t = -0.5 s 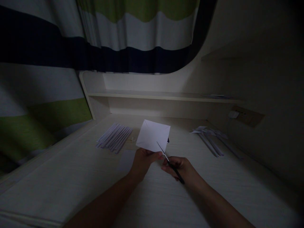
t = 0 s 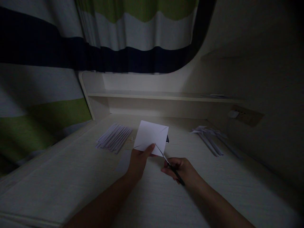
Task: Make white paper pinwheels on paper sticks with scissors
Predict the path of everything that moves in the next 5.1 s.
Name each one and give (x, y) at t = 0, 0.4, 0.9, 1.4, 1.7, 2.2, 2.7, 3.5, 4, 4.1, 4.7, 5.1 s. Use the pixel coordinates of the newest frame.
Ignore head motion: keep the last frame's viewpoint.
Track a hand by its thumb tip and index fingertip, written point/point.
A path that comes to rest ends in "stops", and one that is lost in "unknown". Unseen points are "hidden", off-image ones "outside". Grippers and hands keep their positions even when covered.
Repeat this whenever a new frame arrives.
white paper square for a pinwheel: (151, 137) (152, 137) (151, 138) (151, 138) (150, 138) (146, 135) (143, 134) (147, 136) stops
black-handled scissors: (171, 166) (171, 166) (171, 166) (171, 167) (168, 166) (163, 164) (172, 154) (165, 162) stops
left hand: (154, 145)/(155, 146) (153, 146)/(154, 147) (154, 146)/(155, 148) (154, 145)/(153, 144) (153, 144)/(152, 143) (149, 142)/(148, 142) (147, 141)/(149, 141) (148, 142)/(149, 139) (148, 143)/(149, 140) (148, 142)/(149, 139) (148, 142)/(149, 143) (149, 142)/(150, 141)
right hand: (161, 169)/(166, 172) (161, 168)/(165, 170) (161, 169)/(167, 172) (163, 167)/(166, 170) (163, 169)/(164, 165) (167, 168)/(162, 165) (174, 157)/(167, 152) (165, 165)/(161, 162) (165, 166)/(161, 162) (165, 167)/(161, 163) (165, 168)/(161, 162) (163, 168)/(161, 161)

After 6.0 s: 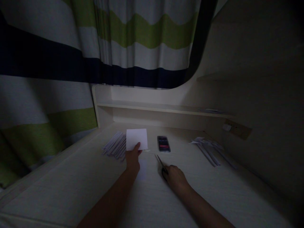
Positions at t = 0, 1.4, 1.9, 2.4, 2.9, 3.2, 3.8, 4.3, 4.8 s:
white paper square for a pinwheel: (137, 139) (171, 158) (168, 165) (168, 167) (168, 167) (168, 167) (169, 168) (169, 170) (170, 167)
black-handled scissors: (164, 168) (170, 173) stops
left hand: (139, 143)/(137, 143) (160, 153)/(163, 154) (167, 163)/(168, 161) (168, 164)/(169, 161) (167, 165)/(169, 161) (168, 164)/(169, 159) (169, 170)/(168, 162) (170, 173)/(169, 164) (171, 169)/(169, 164)
right hand: (165, 172)/(164, 173) (178, 160)/(176, 160) (177, 160)/(175, 159) (179, 168)/(173, 159) (179, 166)/(172, 163) (180, 167)/(171, 163) (178, 161)/(176, 163) (171, 170)/(173, 170) (172, 165)/(176, 168)

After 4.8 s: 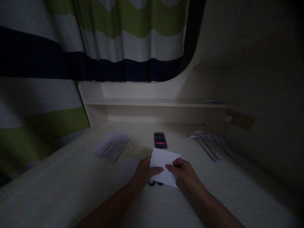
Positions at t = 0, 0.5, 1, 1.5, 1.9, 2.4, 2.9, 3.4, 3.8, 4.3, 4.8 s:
white paper square for a pinwheel: (164, 167) (163, 167) (163, 167) (165, 180) (163, 182) stops
left hand: (163, 170)/(163, 163) (162, 169)/(161, 161) (162, 169)/(161, 161) (165, 183)/(166, 171) (164, 183)/(165, 173) (163, 181)/(165, 172) (163, 182)/(165, 172) (163, 181)/(165, 172) (163, 180)/(164, 170) (162, 183)/(162, 168) (162, 183)/(161, 168)
right hand: (166, 165)/(171, 167) (165, 166)/(171, 168) (172, 157)/(172, 160) (170, 163)/(169, 163) (169, 174)/(166, 177) (169, 177)/(162, 178) (170, 178)/(163, 182) (169, 177)/(163, 182) (171, 178)/(163, 184) (166, 175)/(167, 172) (166, 183)/(159, 177)

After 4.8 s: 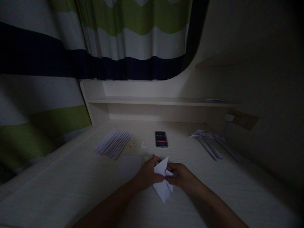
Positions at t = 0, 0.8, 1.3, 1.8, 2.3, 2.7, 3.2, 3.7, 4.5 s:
white paper square for a pinwheel: (163, 179) (165, 166) (164, 165) (166, 179) (164, 181) stops
left hand: (163, 180)/(162, 166) (166, 168)/(167, 166) (165, 166)/(166, 167) (165, 181)/(166, 179) (164, 183)/(166, 178) (162, 184)/(165, 178) (163, 185)/(165, 180) (163, 181)/(164, 177) (164, 185)/(163, 181)
right hand: (167, 180)/(160, 174) (167, 166)/(168, 164) (166, 165)/(168, 165) (170, 162)/(168, 161) (170, 169)/(165, 171) (172, 177)/(164, 181) (173, 178)/(164, 185) (173, 177)/(163, 184) (169, 172)/(168, 171)

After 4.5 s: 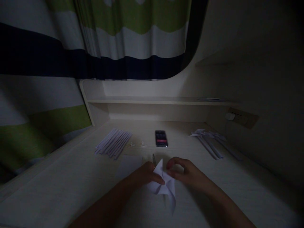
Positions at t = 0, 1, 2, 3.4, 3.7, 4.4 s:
white paper square for a pinwheel: (164, 182) (166, 165) (163, 164) (165, 165) (165, 165) (168, 180)
left hand: (164, 185)/(163, 180) (162, 161)/(166, 160) (164, 165)/(164, 167) (165, 166)/(167, 166) (164, 167)/(166, 168) (168, 180)/(168, 179)
right hand: (169, 172)/(168, 171) (169, 166)/(170, 169) (165, 163)/(167, 166) (166, 165)/(168, 167) unknown

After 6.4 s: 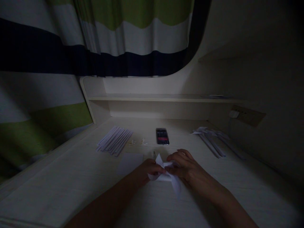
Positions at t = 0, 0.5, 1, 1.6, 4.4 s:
white paper square for a pinwheel: (165, 172) (164, 162) (165, 164) (166, 170) (147, 148)
black-handled scissors: (155, 160) (155, 160) (155, 160) (155, 160) (181, 161)
left hand: (167, 171)/(166, 172) (162, 162)/(163, 164) (166, 165)/(165, 167) (165, 169)/(163, 169) (146, 148)/(145, 149)
right hand: (170, 172)/(165, 174) (172, 157)/(175, 154) (166, 163)/(168, 164) (167, 168)/(167, 168) (176, 157)/(177, 153)

